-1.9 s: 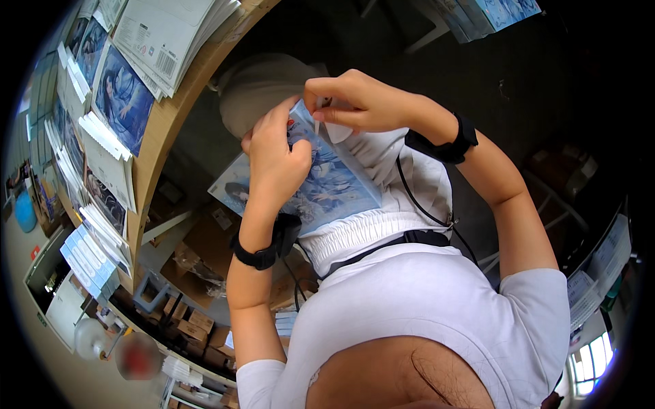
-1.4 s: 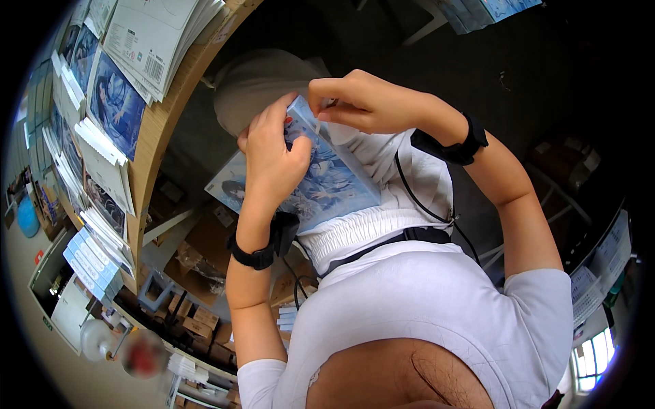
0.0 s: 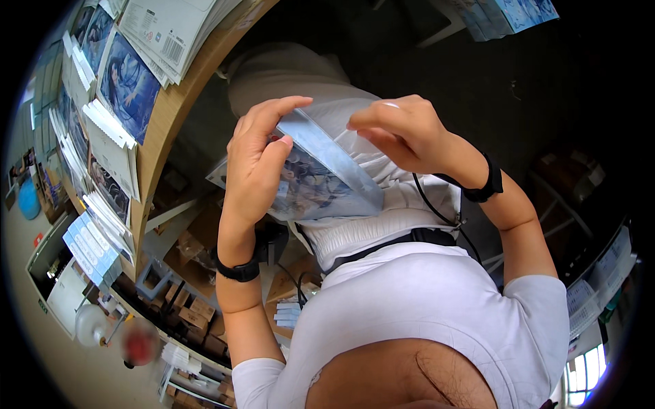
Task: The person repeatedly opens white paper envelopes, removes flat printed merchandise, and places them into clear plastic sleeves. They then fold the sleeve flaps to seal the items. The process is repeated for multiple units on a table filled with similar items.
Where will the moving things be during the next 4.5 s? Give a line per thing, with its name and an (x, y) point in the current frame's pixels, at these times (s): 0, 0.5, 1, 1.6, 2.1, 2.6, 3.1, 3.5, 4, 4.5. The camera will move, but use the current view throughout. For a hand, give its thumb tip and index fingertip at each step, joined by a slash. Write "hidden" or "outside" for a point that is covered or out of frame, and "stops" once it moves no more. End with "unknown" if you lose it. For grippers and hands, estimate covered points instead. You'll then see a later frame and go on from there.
blue illustrated box: (305, 174) (302, 176) (305, 177) (305, 177) (303, 177) (294, 165) (293, 166) (292, 167) (299, 168) (283, 172)
small white cutter: (387, 108) (327, 116) (336, 114) (348, 113) (329, 101) (329, 104) (332, 105) (331, 107) (347, 94) (297, 94)
clear plastic wrap: (305, 174) (302, 176) (305, 177) (305, 177) (303, 177) (294, 165) (293, 166) (292, 167) (299, 168) (283, 172)
left hand: (281, 142)/(300, 104) (282, 150)/(295, 102) (291, 149)/(301, 106) (291, 157)/(295, 110) (304, 159)/(289, 123) (321, 177)/(315, 162) (320, 190)/(315, 181) (320, 178)/(316, 168) (321, 159)/(286, 96) (309, 123)/(301, 89)
right hand: (361, 136)/(353, 131) (310, 159)/(340, 136) (324, 142)/(346, 139) (320, 154)/(355, 132) (323, 132)/(329, 123) (320, 134)/(330, 125) (323, 133)/(330, 125) (322, 136)/(329, 128) (347, 130)/(359, 119) (292, 108)/(273, 79)

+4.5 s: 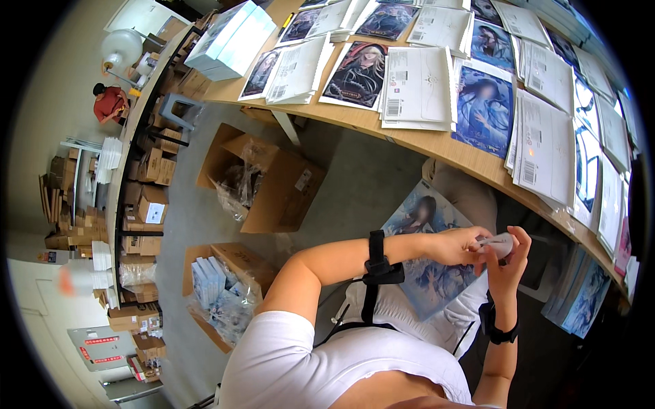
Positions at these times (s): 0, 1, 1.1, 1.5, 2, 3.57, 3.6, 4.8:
blue illustrated box: (432, 251) (450, 238) (457, 240) (476, 260) (471, 254) (439, 282) (437, 282) (434, 264)
small white cutter: (497, 245) (243, 110) (230, 96) (231, 92) hidden hidden hidden hidden
clear plastic wrap: (432, 251) (450, 238) (457, 240) (476, 260) (471, 254) (439, 282) (437, 282) (434, 264)
left hand: (486, 261)/(491, 241) (244, 120)/(251, 137) (232, 104)/(239, 116) (227, 89)/(233, 96) (220, 79)/(229, 90) (442, 280)/(450, 259) (440, 280)/(448, 260) (455, 263)/(446, 242)
right hand: (489, 246)/(506, 230) (512, 253)/(513, 241) (520, 257)/(522, 244) (537, 282)/(541, 269) (528, 274)/(528, 268) (475, 235)/(476, 260) (474, 234)/(475, 260) (451, 289)/(453, 277)

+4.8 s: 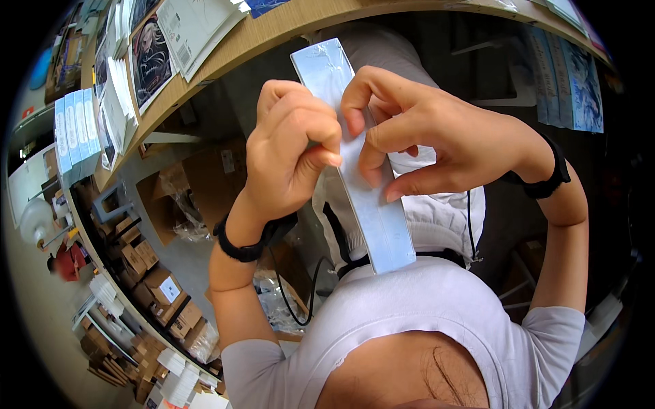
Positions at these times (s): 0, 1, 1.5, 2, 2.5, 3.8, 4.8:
blue illustrated box: (356, 164) (345, 150) (339, 142) (327, 135) (343, 134) (339, 117) (341, 118)
clear plastic wrap: (356, 164) (345, 150) (339, 142) (327, 135) (343, 134) (322, 111) (313, 125)
left hand: (359, 159)/(330, 138) (319, 125)/(311, 122) (325, 166)/(334, 132) (324, 152)/(303, 139) (339, 162)/(316, 138) (366, 239)/(341, 198) (363, 214)/(365, 209)
right hand: (392, 189)/(380, 174) (395, 203)/(381, 186) (374, 169)/(357, 159) (363, 163)/(337, 150) (372, 174)/(370, 165) (398, 219)/(402, 207) (385, 213)/(390, 205)

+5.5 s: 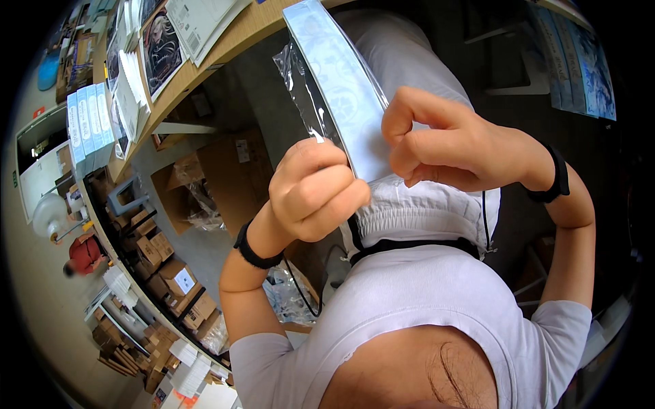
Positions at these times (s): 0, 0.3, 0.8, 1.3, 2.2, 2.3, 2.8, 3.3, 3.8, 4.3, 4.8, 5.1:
blue illustrated box: (343, 92) (342, 93) (357, 89) (358, 88) (331, 117) (338, 122) (319, 129) (358, 133) (377, 149) (374, 160) (377, 166) (380, 166)
clear plastic wrap: (310, 97) (308, 101) (332, 110) (336, 111) (386, 93) (381, 98) (369, 125) (364, 80) (359, 73) (362, 76) stops
left hand: (360, 184)/(361, 183) (346, 179)/(345, 179) (323, 168)/(325, 163) (334, 166)/(309, 153) (355, 180)/(357, 126) (362, 194)/(381, 144) (359, 212)/(340, 169) (411, 248)/(405, 216) (350, 117)/(295, 45) (327, 80)/(336, 52) (339, 93)/(336, 66) (345, 89)/(339, 69)
right hand: (407, 175)/(413, 173) (413, 165)/(419, 166) (443, 147)/(440, 140) (433, 131)/(433, 130) (429, 153)/(423, 135) (426, 166)/(422, 149) (423, 181)/(418, 176) (410, 130)/(415, 78) (377, 101)/(398, 90) (395, 120)/(406, 108) (394, 118)/(417, 111) (376, 94)/(408, 88)

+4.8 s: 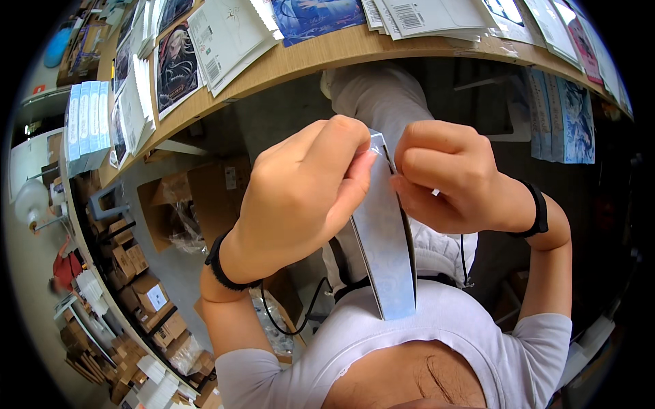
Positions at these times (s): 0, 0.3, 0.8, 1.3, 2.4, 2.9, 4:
blue illustrated box: (383, 225) (385, 225) (388, 229) (386, 230) (381, 219) (372, 216) (422, 165)
clear plastic wrap: (381, 151) (380, 151) (384, 155) (379, 155) (361, 127) (351, 121) (389, 155)
left hand: (357, 160)/(361, 139) (363, 157)/(365, 144) (379, 188)/(375, 149) (370, 170)/(363, 147) (340, 115)/(319, 118) (331, 111)/(320, 116) (368, 115)/(352, 116)
right hand: (398, 185)/(418, 182) (386, 163)/(414, 162) (394, 172)/(435, 160) (390, 180)/(408, 168) (385, 133)/(383, 131) (363, 117)/(367, 134) (460, 151)/(458, 92)

